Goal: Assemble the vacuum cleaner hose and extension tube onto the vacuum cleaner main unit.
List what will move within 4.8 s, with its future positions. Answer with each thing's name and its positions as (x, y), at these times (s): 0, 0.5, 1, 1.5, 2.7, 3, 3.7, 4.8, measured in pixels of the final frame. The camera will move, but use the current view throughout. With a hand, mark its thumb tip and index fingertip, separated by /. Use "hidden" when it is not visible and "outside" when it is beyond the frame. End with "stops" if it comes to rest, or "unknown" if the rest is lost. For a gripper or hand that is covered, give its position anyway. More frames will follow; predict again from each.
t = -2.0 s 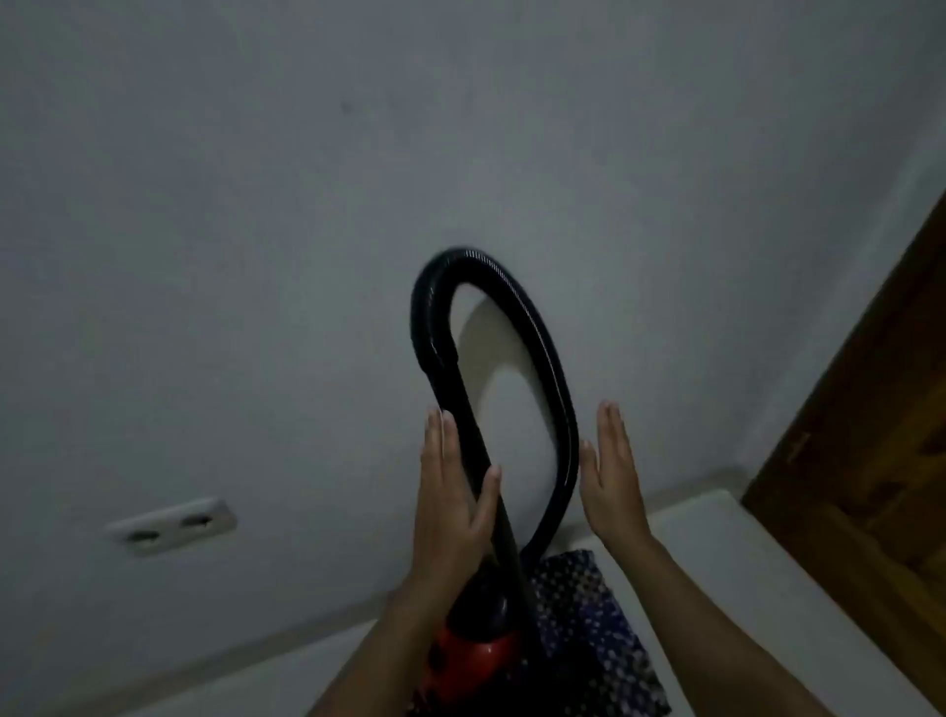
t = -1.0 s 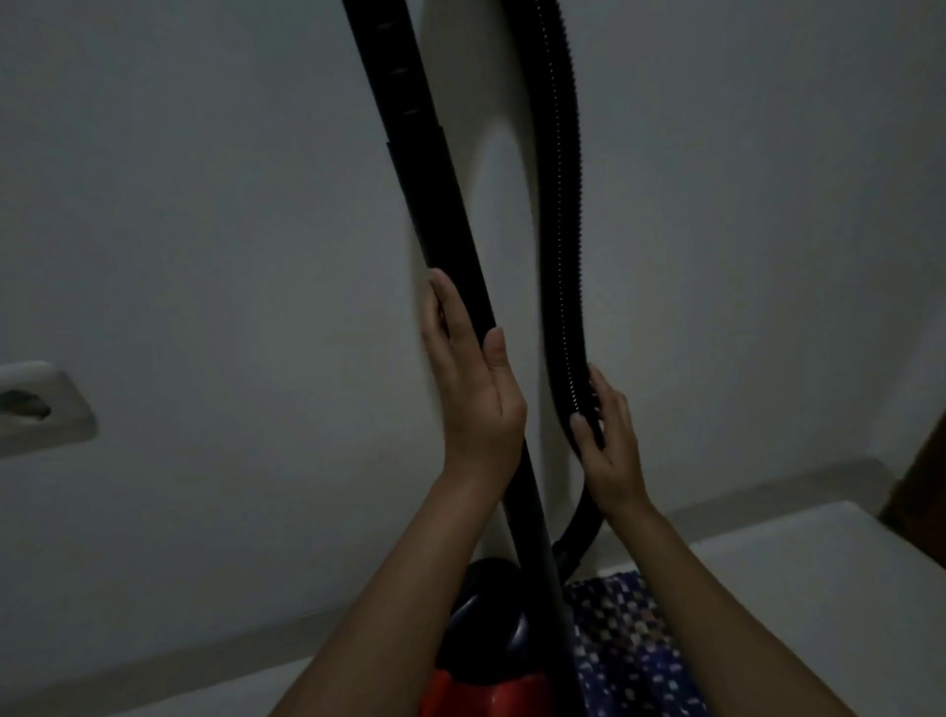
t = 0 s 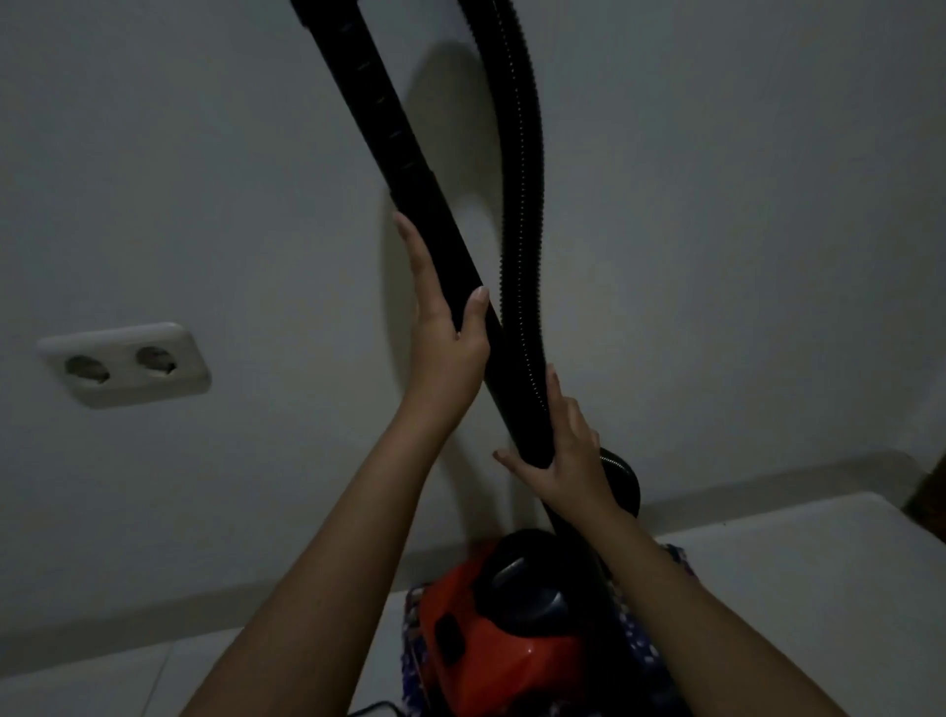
red and black vacuum cleaner main unit: (506, 621) (506, 621) (527, 630) (481, 665) outside outside outside outside
black extension tube with floor nozzle: (510, 377) (533, 417) (539, 402) (502, 375) hidden hidden outside outside
black ribbed vacuum hose: (522, 222) (496, 220) (556, 314) (505, 228) hidden hidden outside outside
left hand: (482, 286)/(399, 213) (495, 401)/(423, 356) (537, 580)/(539, 530) (502, 604)/(513, 545) outside outside outside outside
right hand: (495, 451)/(560, 363) (565, 467)/(603, 379) (571, 464)/(617, 384) (539, 439)/(585, 335) unknown

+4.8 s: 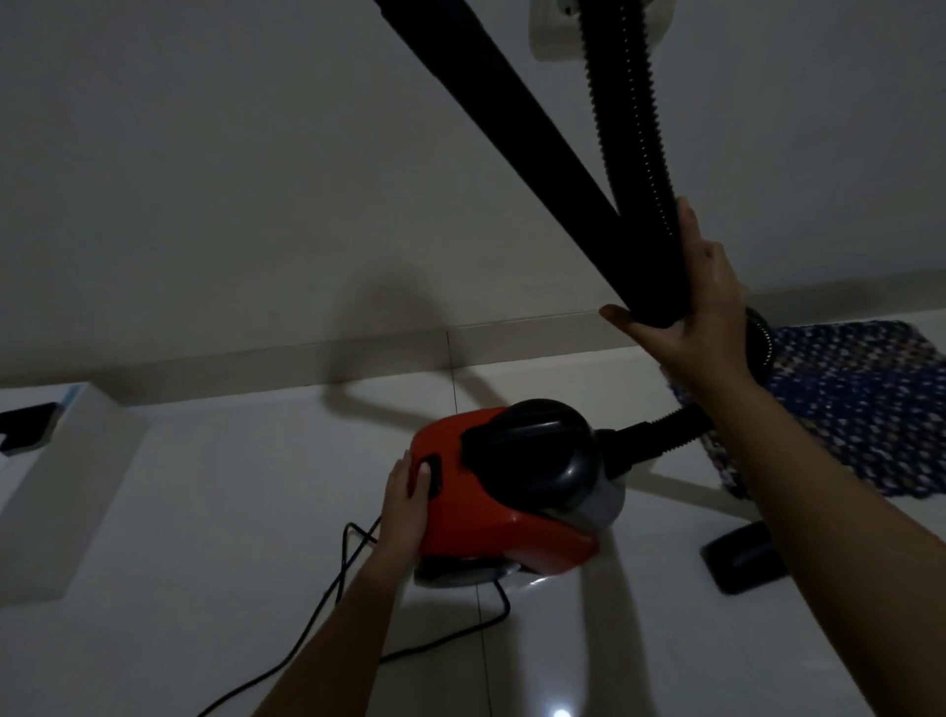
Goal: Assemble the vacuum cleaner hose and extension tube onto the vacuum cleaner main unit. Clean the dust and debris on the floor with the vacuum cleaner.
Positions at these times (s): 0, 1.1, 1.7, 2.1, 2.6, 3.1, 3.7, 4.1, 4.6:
red and black vacuum cleaner main unit: (510, 491) (487, 489) stops
black extension tube with floor nozzle: (576, 207) (555, 222) (567, 274) (598, 279) outside outside outside outside outside
black ribbed vacuum hose: (633, 140) (586, 106) outside outside (309, 148) (455, 140) (771, 132) (876, 130) outside
left hand: (432, 451)/(418, 447) (465, 395)/(423, 374) (519, 265)/(562, 222) (553, 238)/(559, 219) outside unknown
right hand: (602, 301)/(683, 196) (598, 323)/(656, 219) (598, 347)/(632, 235) (637, 334)/(644, 280) (908, 614)/(892, 627) outside outside outside outside

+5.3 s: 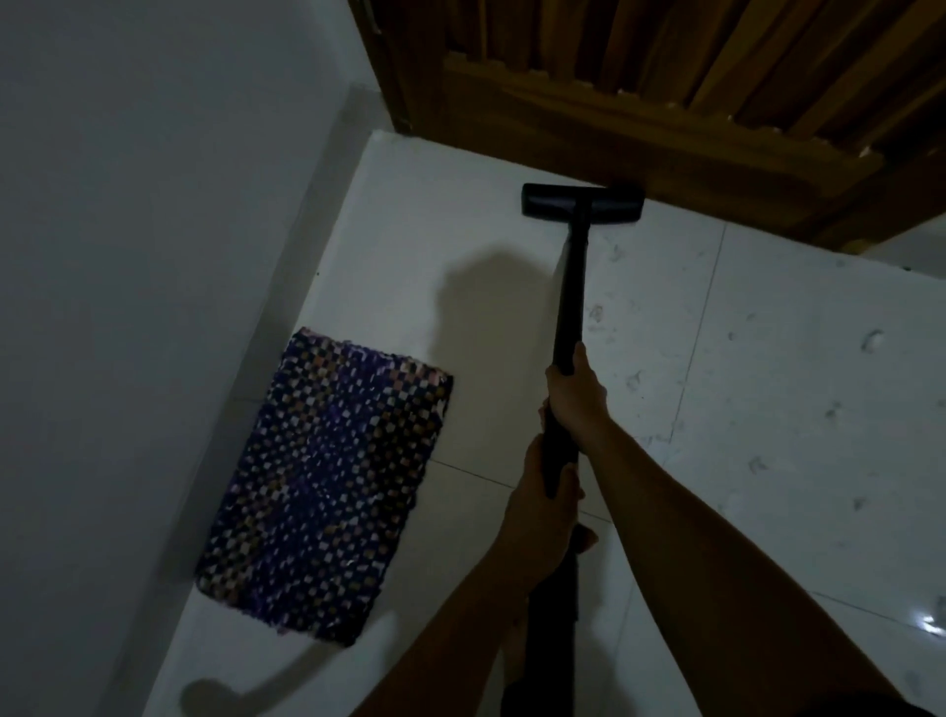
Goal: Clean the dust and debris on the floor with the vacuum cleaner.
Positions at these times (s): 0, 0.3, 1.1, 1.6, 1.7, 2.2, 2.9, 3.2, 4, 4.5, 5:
black extension tube with floor nozzle: (565, 370) (617, 382) (595, 585) outside outside outside outside outside outside (783, 631) (902, 481)
left hand: (574, 460)/(563, 431) (622, 488)/(607, 454) outside/(590, 691) outside outside outside outside outside outside outside outside/(917, 575)
right hand: (555, 367)/(582, 338) (601, 390)/(628, 359) (581, 568)/(613, 524) outside/(625, 706) outside outside outside outside outside (737, 621)/(763, 568) (854, 482)/(879, 446)

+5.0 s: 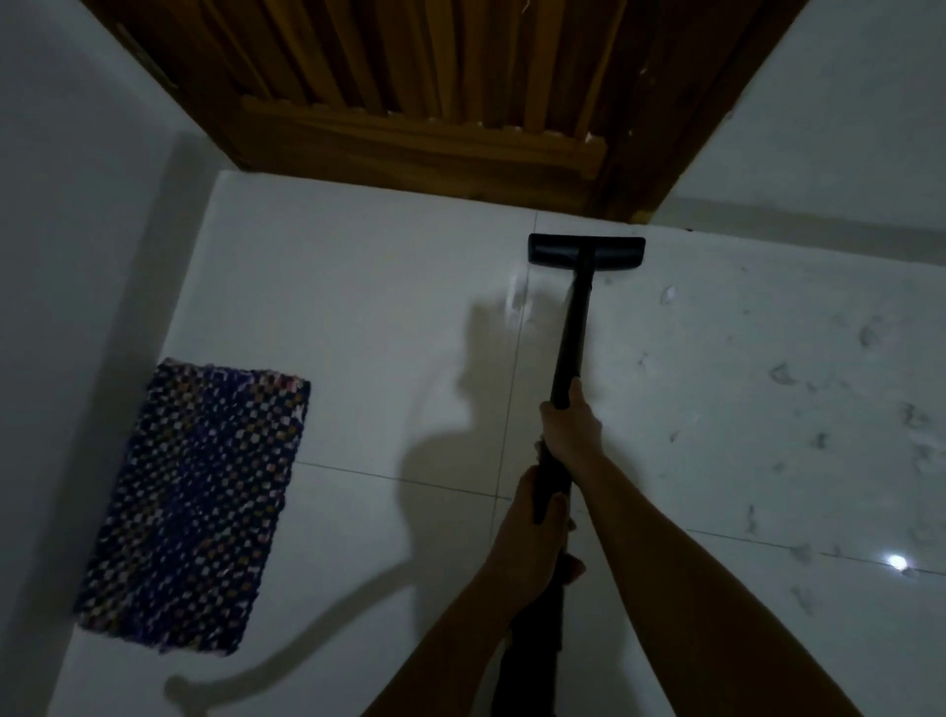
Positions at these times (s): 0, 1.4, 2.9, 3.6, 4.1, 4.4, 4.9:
black extension tube with floor nozzle: (563, 392) (669, 493) outside outside outside outside outside
left hand: (569, 486)/(561, 461) (691, 622)/(680, 586) outside outside outside outside outside
right hand: (548, 402)/(579, 371) (641, 495)/(664, 461) outside outside outside outside outside

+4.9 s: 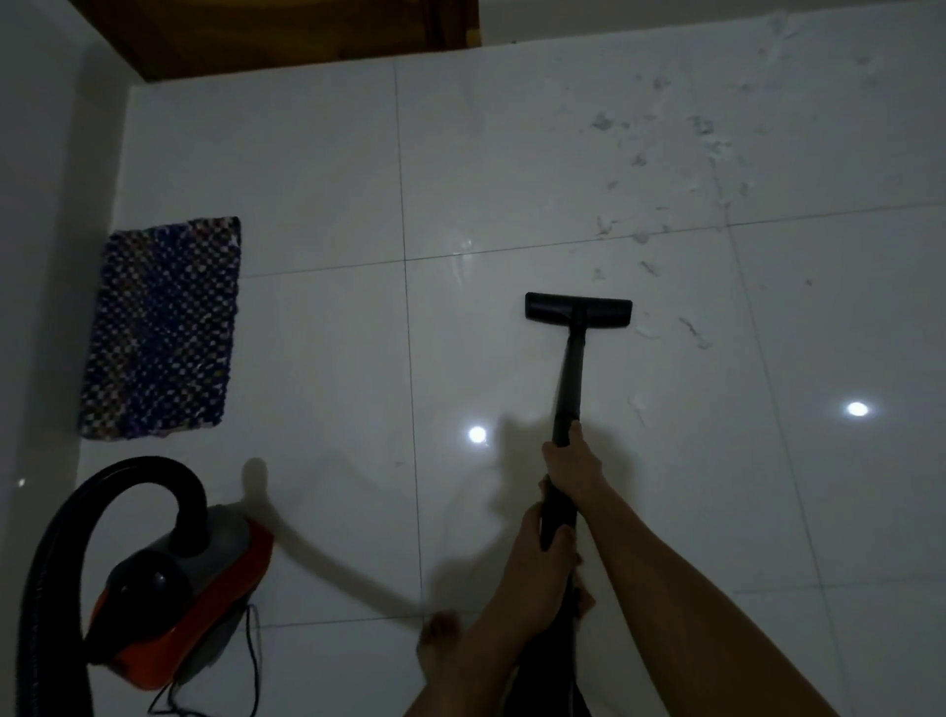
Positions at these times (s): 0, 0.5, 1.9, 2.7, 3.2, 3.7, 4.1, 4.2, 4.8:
black extension tube with floor nozzle: (565, 429) (581, 266) (610, 10) (674, 11) (669, 45) (664, 116) (704, 179) (716, 195) (736, 317)
black ribbed vacuum hose: (67, 532) (183, 369) hidden hidden (412, 131) (354, 199) (353, 279) (362, 298) (339, 392)
left hand: (568, 523)/(567, 499) (601, 317)/(600, 317) (623, 14)/(618, 25) (692, 11)/(687, 20) (685, 53)/(680, 63) (684, 135)/(686, 144) (745, 214)/(736, 216) (759, 231)/(750, 233) (776, 384)/(771, 373)
right hand: (545, 447)/(573, 415) (565, 294)/(584, 271) (594, 42)/(613, 32) (656, 44)/(674, 40) (649, 74)/(670, 69) (645, 147)/(665, 137) (683, 217)/(701, 198) (691, 230)/(707, 210) (703, 345)/(722, 319)

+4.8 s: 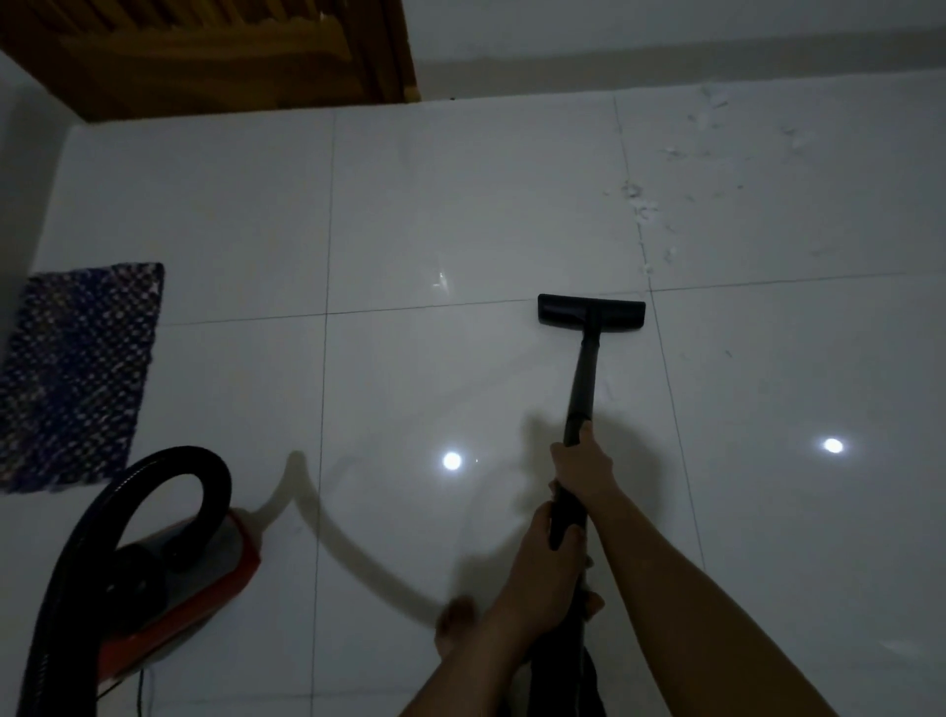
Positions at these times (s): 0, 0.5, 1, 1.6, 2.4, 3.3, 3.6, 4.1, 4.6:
black extension tube with floor nozzle: (576, 429) (589, 536) (554, 637) (659, 585) (681, 358) (694, 170) (705, 119) (714, 43) (774, 16)
black ribbed vacuum hose: (96, 532) (70, 632) (16, 676) (138, 597) (293, 392) hidden hidden hidden hidden
left hand: (578, 523)/(585, 505) (591, 668)/(592, 629) outside outside/(659, 680) (689, 423)/(673, 404) (731, 198)/(725, 199) (744, 139)/(741, 135) (744, 52)/(750, 46) (806, 15)/(808, 9)
right hand: (557, 449)/(586, 417) (566, 547)/(590, 511) (530, 634)/(570, 593) (624, 585)/(659, 554) (655, 379)/(681, 358) (677, 199)/(686, 184) (687, 154)/(694, 140) (691, 86)/(706, 74) (746, 60)/(759, 52)

